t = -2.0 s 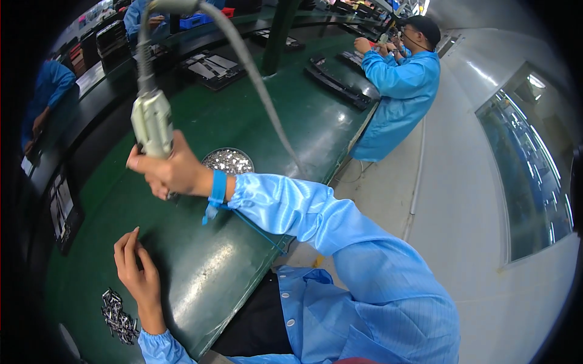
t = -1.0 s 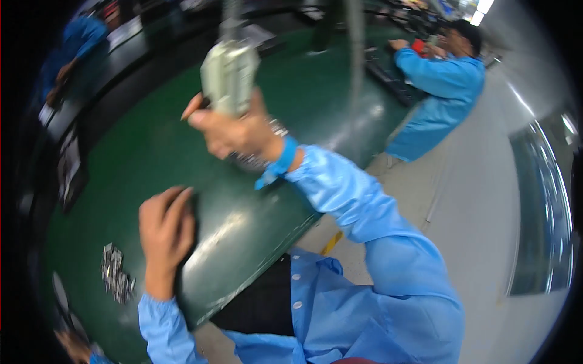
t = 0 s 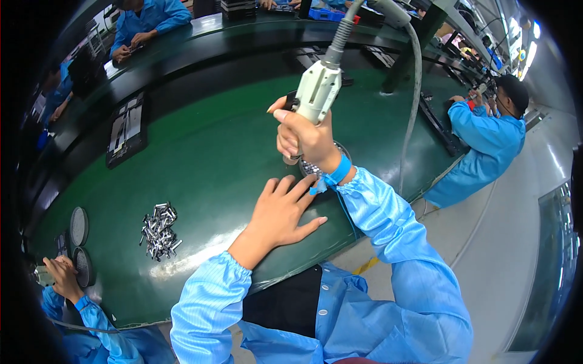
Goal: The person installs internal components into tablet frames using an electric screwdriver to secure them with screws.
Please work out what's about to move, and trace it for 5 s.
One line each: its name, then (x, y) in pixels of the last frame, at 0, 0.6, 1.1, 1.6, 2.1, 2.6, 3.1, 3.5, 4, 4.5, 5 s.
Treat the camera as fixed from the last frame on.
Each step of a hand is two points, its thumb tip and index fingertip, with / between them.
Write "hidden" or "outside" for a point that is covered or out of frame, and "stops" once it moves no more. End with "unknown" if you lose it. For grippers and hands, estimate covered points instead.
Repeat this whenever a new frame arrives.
pale green electric screwdriver: (315, 98) (337, 101) (336, 99) (342, 102) (341, 102) (341, 102) (338, 111) (327, 123) (329, 125) (329, 128) (335, 105)
left hand: (325, 220)/(317, 188) (320, 216)/(319, 180) (256, 189)/(259, 176) (262, 190)/(263, 182) unknown
right hand: (279, 113)/(275, 112) (307, 117)/(304, 115) (306, 114)/(306, 118) (310, 116)/(309, 115) (310, 114)/(304, 114) (309, 117)/(305, 115) (306, 131)/(297, 128) (290, 149)/(281, 144) (289, 158)/(279, 144) (288, 170)/(278, 148) (301, 124)/(297, 118)

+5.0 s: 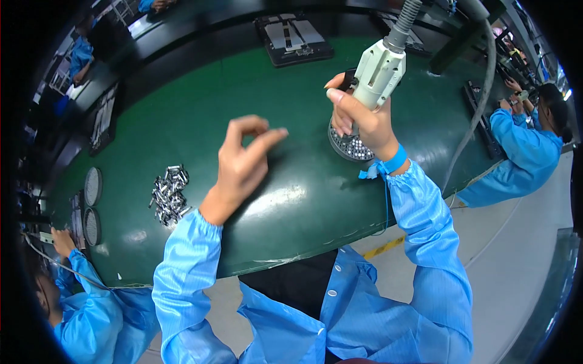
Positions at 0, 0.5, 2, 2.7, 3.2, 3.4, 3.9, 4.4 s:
pale green electric screwdriver: (377, 77) (375, 81) (373, 74) (374, 78) (373, 77) (373, 77) (369, 78) (361, 73)
black tablet frame with silver panel: (293, 39) (295, 39) (270, 194) stops
small black and silver component: hidden hidden (157, 195) (140, 194) (211, 137) (220, 140) (222, 140) (224, 144)
left hand: (257, 146)/(283, 129) (299, 43)/(257, 48) (158, 196)/(153, 193) (139, 182)/(136, 179) (206, 140)/(207, 136) (216, 143)/(217, 136) (219, 144)/(220, 137) (223, 146)/(223, 139)
right hand: (333, 94)/(329, 86) (340, 90)/(342, 83) (336, 84)/(330, 74) (334, 88)/(329, 76) (330, 91)/(327, 80) (330, 91)/(326, 80) (328, 92)/(325, 80) (320, 88)/(316, 79)

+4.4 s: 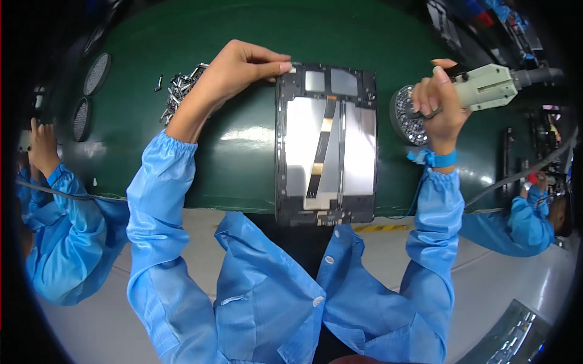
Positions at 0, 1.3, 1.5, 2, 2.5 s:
pale green electric screwdriver: (481, 89) (381, 51) (394, 48) (392, 45) (434, 75)
small black and silver component: (293, 64) (322, 107) (318, 110) (316, 112) (347, 121)
left hand: (289, 66)/(289, 58) (315, 109)/(318, 107) (314, 108)/(320, 107) (312, 108)/(314, 109) (320, 103)/(316, 95)
right hand: (438, 72)/(435, 60) (387, 59)/(349, 59) (346, 33)/(317, 31) (331, 35)/(324, 56) (363, 42)/(361, 55)

